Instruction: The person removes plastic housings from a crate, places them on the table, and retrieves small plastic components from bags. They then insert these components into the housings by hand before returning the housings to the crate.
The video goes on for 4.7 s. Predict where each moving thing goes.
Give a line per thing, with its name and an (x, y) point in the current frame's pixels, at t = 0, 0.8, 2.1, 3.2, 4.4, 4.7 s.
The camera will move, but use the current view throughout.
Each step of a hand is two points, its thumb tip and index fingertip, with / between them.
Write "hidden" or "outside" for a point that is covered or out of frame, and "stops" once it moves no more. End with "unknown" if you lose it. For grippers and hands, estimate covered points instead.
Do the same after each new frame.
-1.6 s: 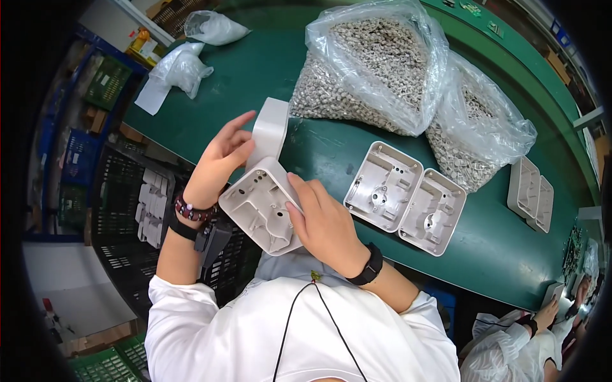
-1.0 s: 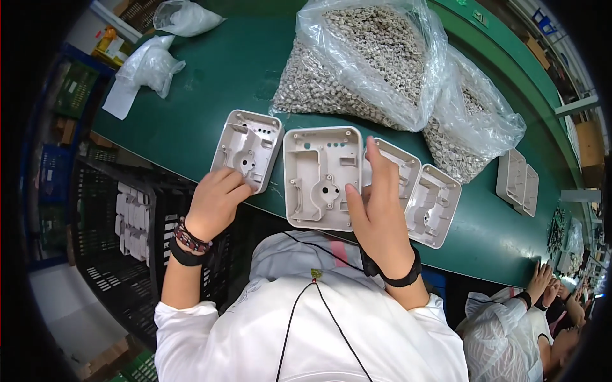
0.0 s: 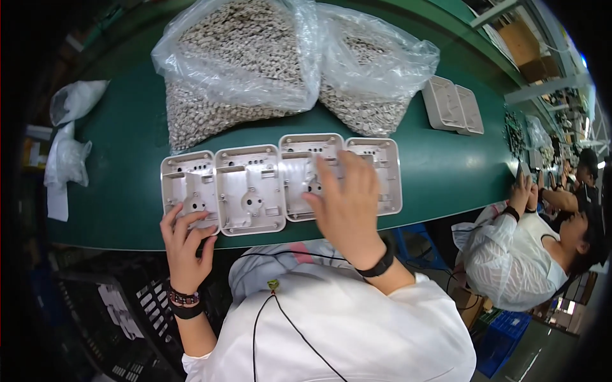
white plastic housing: hidden hidden hidden hidden (111, 284) (86, 290)
left hand: (207, 236)/(207, 232) (102, 306)/(96, 304) (129, 265)/(124, 265) (138, 271)/(136, 273) (124, 271)/(123, 272) (102, 289)/(99, 290)
right hand: (306, 198)/(317, 159) (218, 281)/(189, 273) (207, 264)/(185, 256) unknown

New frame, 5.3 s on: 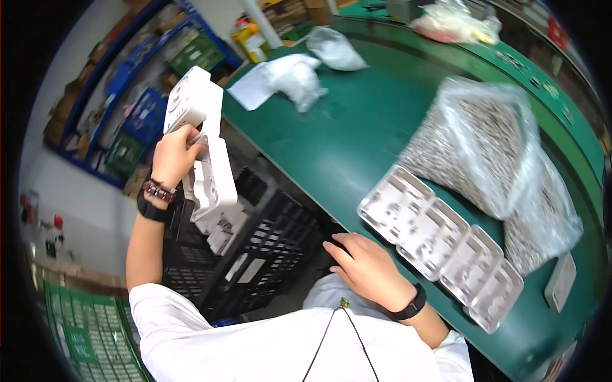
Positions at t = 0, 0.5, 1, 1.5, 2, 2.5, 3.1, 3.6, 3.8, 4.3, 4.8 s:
white plastic housing: (187, 98) (470, 195) (553, 334) (510, 312) (519, 310) stops
white plastic housing: (209, 112) (445, 252) (502, 248) (477, 200) (469, 146) (353, 133) (355, 171) (336, 150) (341, 160) (354, 168) (354, 168)
white plastic housing: (212, 179) (372, 275) (409, 289) (400, 267) (425, 242) (464, 246) (531, 340) (513, 327) (520, 330) (529, 329) (529, 329)
left hand: (200, 145)/(195, 137) (414, 245)/(423, 242) (446, 268)/(456, 266) (431, 231)/(440, 231) (426, 210)/(435, 196) (337, 163)/(330, 156) (340, 203)/(339, 192) (344, 193)/(342, 168) (352, 198)/(347, 170) (379, 223)/(388, 193) (388, 219)/(398, 197)
right hand: (339, 268)/(331, 241) (494, 250)/(491, 226) unknown

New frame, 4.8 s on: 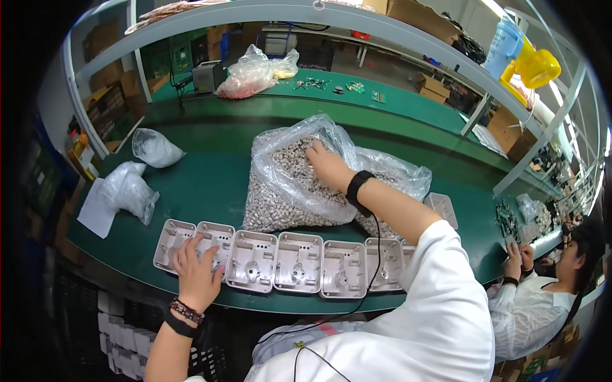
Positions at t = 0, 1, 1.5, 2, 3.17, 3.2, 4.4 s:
handful of small plastic components: hidden hidden (383, 264) (377, 287) (356, 270) (353, 270) (338, 274)
left hand: (218, 268)/(214, 249) (356, 273)/(369, 278) (378, 247)/(385, 251) (386, 284)/(389, 289) (354, 257)/(351, 263) (351, 256)/(348, 260) (338, 265)/(334, 265)
right hand: (313, 167)/(310, 161) (362, 303)/(366, 290) (381, 269)/(386, 255) (386, 288)/(396, 279) (431, 247)/(435, 240) (429, 249)/(433, 242) (423, 254)/(423, 253)

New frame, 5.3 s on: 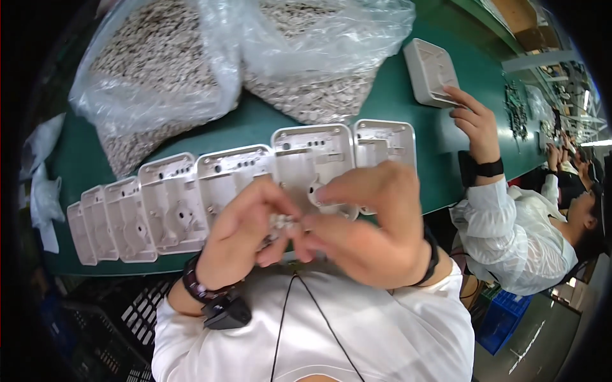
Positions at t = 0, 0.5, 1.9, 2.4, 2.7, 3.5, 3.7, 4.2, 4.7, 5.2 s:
handful of small plastic components: (279, 226) (265, 194) (209, 218) (206, 246) (212, 255) (161, 242) (152, 246) (157, 248) (160, 230) (158, 224)
left hand: (260, 212)/(288, 216) (253, 197)/(271, 197) (171, 176)/(228, 171) (170, 187)/(243, 189) (177, 188)/(260, 204) (126, 206)/(161, 195) (122, 214)/(137, 214) (124, 207)/(139, 221) (125, 200)/(132, 205) (137, 202)/(145, 189)
right hand: (321, 234)/(317, 223) (286, 213)/(280, 199) (242, 228)/(231, 211) (237, 246)/(220, 235) (236, 253)/(227, 244) (251, 148)/(243, 139) (256, 156)/(253, 150) (263, 160)/(263, 157) (196, 223)/(179, 216) (162, 232)/(136, 226)

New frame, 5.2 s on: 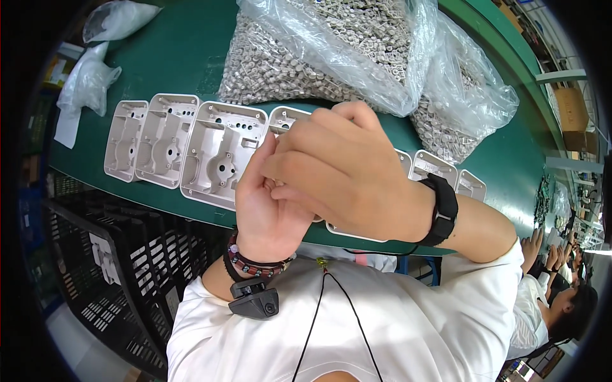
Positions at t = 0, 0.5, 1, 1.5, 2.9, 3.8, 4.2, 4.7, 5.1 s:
handful of small plastic components: (303, 179) (320, 173) (342, 170) (327, 224) (200, 160) (222, 161) (164, 180) (166, 184) (243, 174)
left hand: (260, 139)/(291, 133) (297, 161)/(316, 157) (312, 165)/(324, 178) (322, 220)/(340, 208) (213, 155)/(207, 137) (239, 153)/(247, 152) (151, 165)/(170, 151) (156, 171)/(175, 147) (240, 171)/(255, 161)
right hand: (302, 189)/(283, 169) (326, 195)/(328, 160) (353, 187)/(357, 166) (334, 208)/(329, 206) (325, 135)/(322, 128) (267, 189)/(262, 176) (252, 110)/(251, 101) (250, 120)/(249, 114) (381, 104)/(367, 79)

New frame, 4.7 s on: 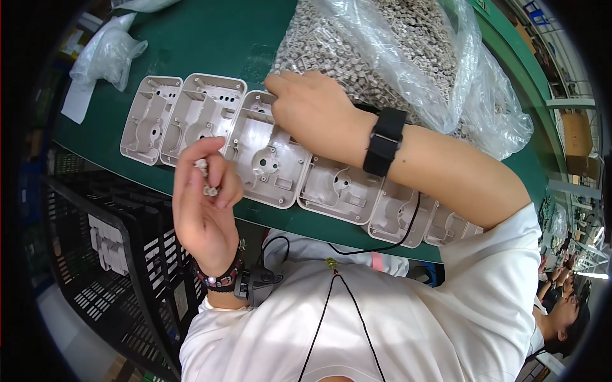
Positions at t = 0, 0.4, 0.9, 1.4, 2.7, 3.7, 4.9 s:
handful of small plastic components: (206, 179) (298, 175) (352, 164) hidden (141, 157) hidden hidden
left hand: (195, 162)/(220, 137) (296, 173)/(310, 163) (346, 151)/(339, 149) (166, 127)/(179, 109) (126, 150)/(145, 142) (114, 168)/(114, 156) (388, 194)/(383, 184)
right hand: (292, 118)/(290, 111) (445, 129)/(438, 105) (364, 192)/(366, 169) (229, 101)/(230, 93) (156, 146)/(144, 137) (179, 87)/(177, 82) (461, 94)/(457, 82)

